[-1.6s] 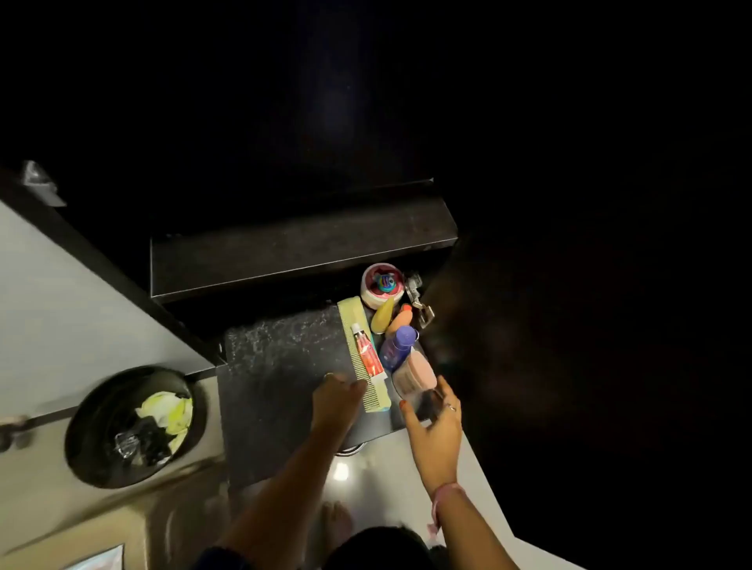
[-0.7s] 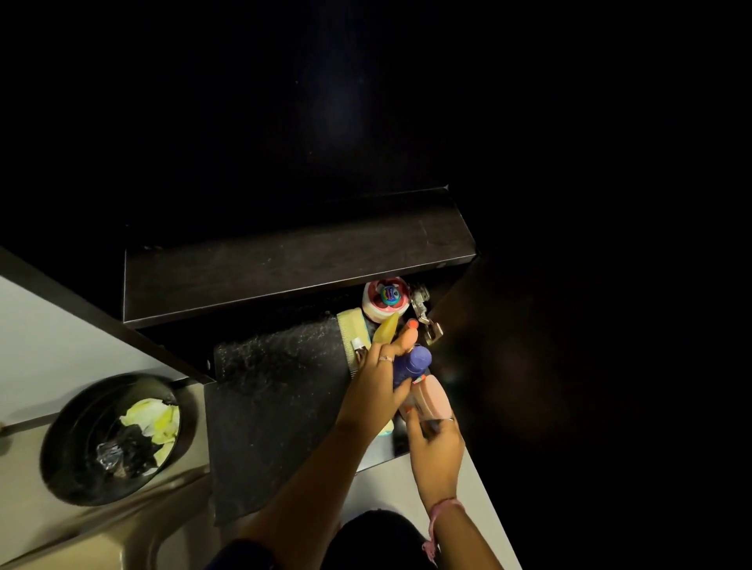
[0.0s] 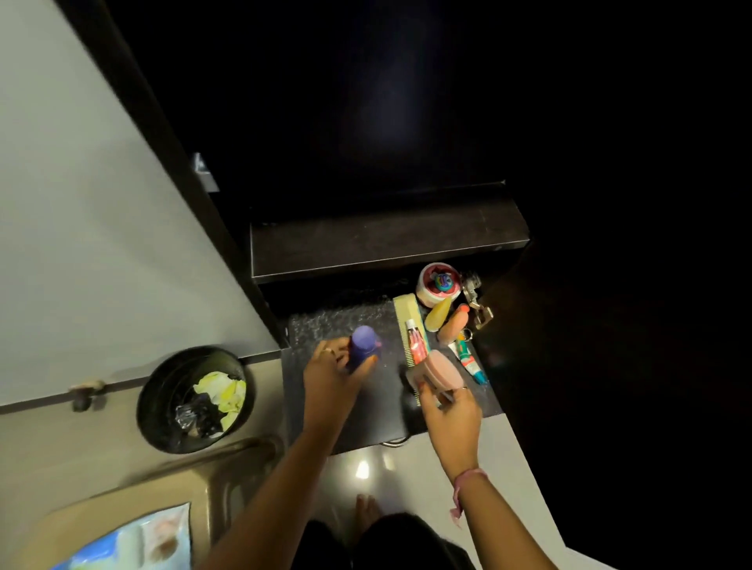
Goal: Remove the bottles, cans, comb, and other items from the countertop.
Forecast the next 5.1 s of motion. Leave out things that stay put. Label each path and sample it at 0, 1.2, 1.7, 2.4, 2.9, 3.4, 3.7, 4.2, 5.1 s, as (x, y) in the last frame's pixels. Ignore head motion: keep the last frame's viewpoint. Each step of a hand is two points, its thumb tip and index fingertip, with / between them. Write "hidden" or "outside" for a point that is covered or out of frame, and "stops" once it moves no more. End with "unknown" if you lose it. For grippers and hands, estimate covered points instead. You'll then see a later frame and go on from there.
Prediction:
purple bottle: (362, 346) (285, 337) stops
pink lotion bottle: (436, 374) (296, 367) stops
pale yellow comb: (410, 335) (410, 335) (410, 335) (410, 345) (338, 370) (333, 368) stops
red toothpaste tube: (416, 344) (416, 344) (416, 347) (403, 350) (334, 382) (332, 386) (337, 391) stops
yellow tube: (438, 314) (438, 314) (438, 314) (438, 314) (438, 314) (438, 314) (438, 314) (444, 305) (366, 353)
peach tube: (452, 327) (452, 327) (452, 327) (452, 327) (452, 327) (452, 327) (452, 327) (458, 322) (365, 391)
left hand: (371, 358)/(362, 354) (273, 358)/(271, 336) (281, 418)/(275, 407) (411, 384)/(415, 384) (344, 422)/(346, 427) (366, 420)/(360, 425) (432, 346)/(416, 319) (441, 309)/(442, 299) (361, 347)/(363, 338)
right hand: (420, 386)/(437, 371) (301, 378)/(309, 359) (412, 367)/(427, 357) (407, 363)/(407, 361) (337, 397)/(339, 391) (396, 376)/(408, 363) (446, 327)/(469, 315) (454, 316)/(461, 307) (363, 397)/(364, 377)

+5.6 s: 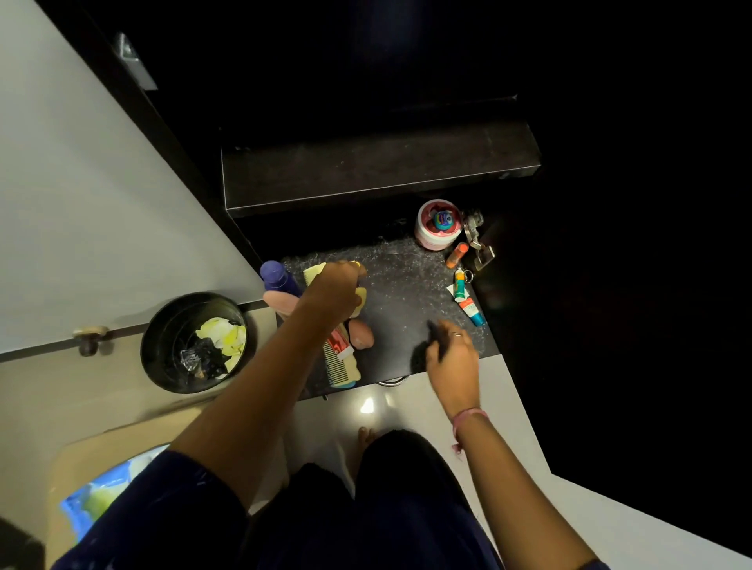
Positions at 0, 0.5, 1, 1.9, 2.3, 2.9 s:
small orange stick container: (456, 255) (461, 251) (456, 263) (444, 290) (306, 347) (299, 357)
small teal and white tubes: (465, 299) (462, 285) (461, 288) (455, 317) (416, 315) (380, 325)
left hand: (359, 289)/(361, 268) (466, 249)/(444, 235) (470, 253)/(467, 237) (439, 290)/(444, 276) (314, 351)/(308, 327) (301, 355)/(298, 348)
right hand: (435, 343)/(436, 319) (474, 308)/(477, 300) (474, 300)/(472, 297) (449, 323)/(456, 321) (411, 326)/(418, 318) (377, 334)/(383, 328)

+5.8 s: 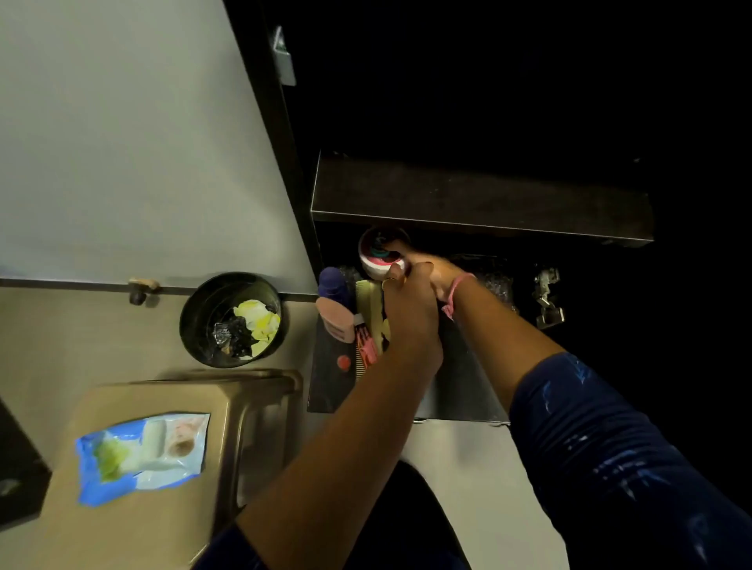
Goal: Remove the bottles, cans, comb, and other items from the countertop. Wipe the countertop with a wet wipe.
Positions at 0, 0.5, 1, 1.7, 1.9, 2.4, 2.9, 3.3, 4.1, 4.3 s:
round white and pink jar: (384, 251) (357, 257) stops
right hand: (397, 258)/(391, 263) (366, 252)/(372, 268) (377, 252)/(384, 264) (379, 295)/(367, 286) (282, 363)/(274, 353) (110, 477)/(100, 480) (109, 469)/(109, 468) (97, 476)/(114, 452) (99, 468)/(106, 469) (88, 465)/(92, 471)

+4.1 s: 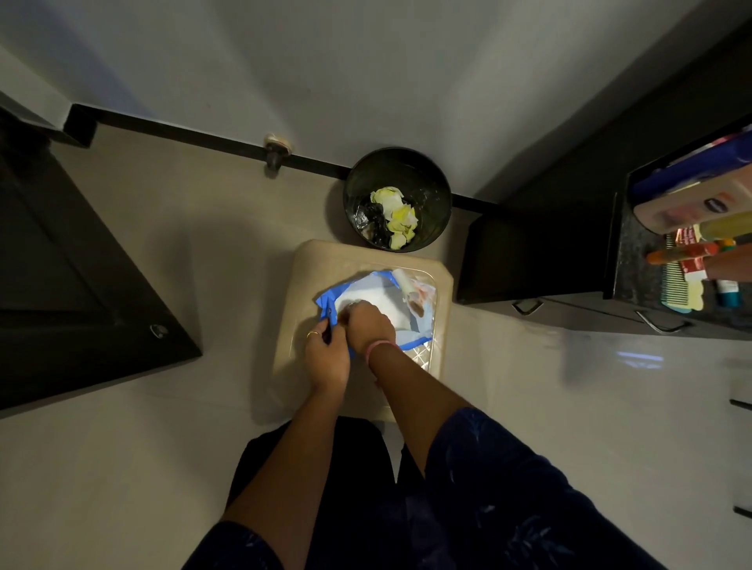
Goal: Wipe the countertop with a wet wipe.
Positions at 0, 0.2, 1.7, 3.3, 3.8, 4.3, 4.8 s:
yellow wet wipe: hidden (346, 307) outside outside outside outside outside
left hand: (336, 324)/(329, 317) (338, 321)/(330, 317) outside (640, 306)/(657, 303) (639, 298)/(613, 305) (629, 294)/(606, 292) (623, 295)/(605, 290)
right hand: (345, 320)/(344, 324) (346, 315)/(352, 321) outside outside outside outside outside

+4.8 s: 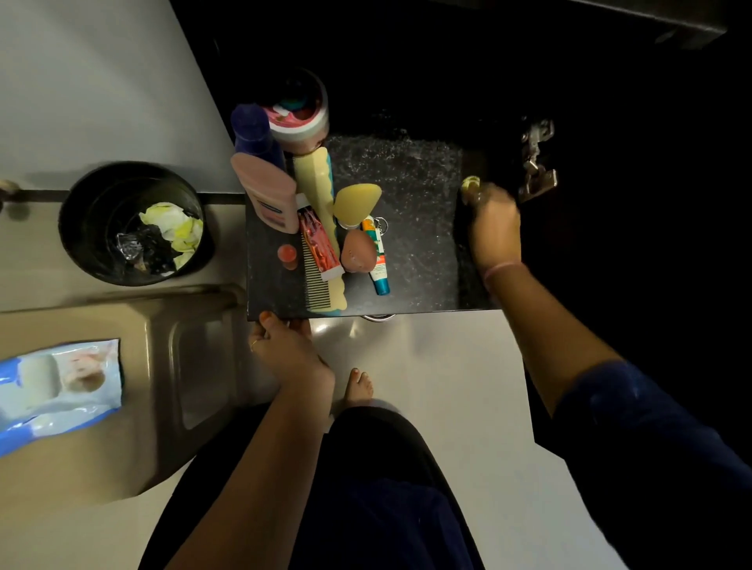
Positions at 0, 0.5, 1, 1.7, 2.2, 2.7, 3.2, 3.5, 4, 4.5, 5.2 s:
yellow wet wipe: (472, 188) (494, 196) (501, 272) (456, 146) (474, 305) (437, 129) (454, 295) (431, 116) (424, 259) (451, 184) (401, 207)
right hand: (481, 203)/(473, 198) (509, 228)/(496, 210) (507, 301)/(497, 288) (470, 152)/(466, 151) (499, 317)/(477, 300) (444, 135)/(439, 124) (475, 312)/(455, 296) (433, 116)/(426, 101) (438, 282)/(417, 261) (470, 204)/(452, 184) (420, 226)/(403, 206)

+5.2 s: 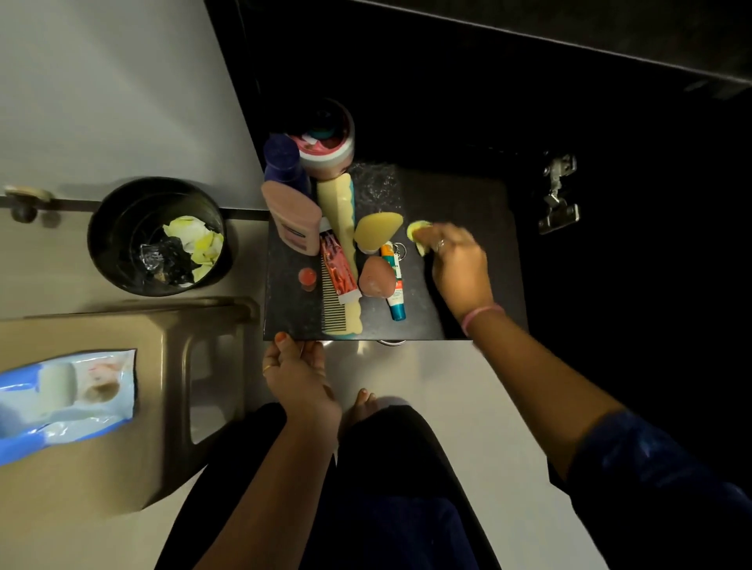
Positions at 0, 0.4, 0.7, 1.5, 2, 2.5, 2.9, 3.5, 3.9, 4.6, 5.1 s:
yellow wet wipe: (419, 234) (447, 345) (428, 148) (418, 273) (432, 358) (444, 243) (472, 322) (421, 146) (453, 171) (510, 214) (508, 375)
left hand: (284, 332)/(287, 325) (285, 333)/(289, 325) (286, 332)/(288, 326) (286, 333)/(288, 328) (287, 333)/(292, 326) (279, 337)/(296, 339) (286, 333)/(291, 325) stops
right hand: (438, 253)/(422, 232) (475, 364)/(447, 341) (447, 161)/(425, 138) (438, 289)/(415, 270) (458, 369)/(429, 353) (456, 257)/(442, 244) (492, 333)/(468, 323) (438, 175)/(412, 141) (508, 181)/(504, 175) (500, 241)/(510, 209) (527, 392)/(509, 362)

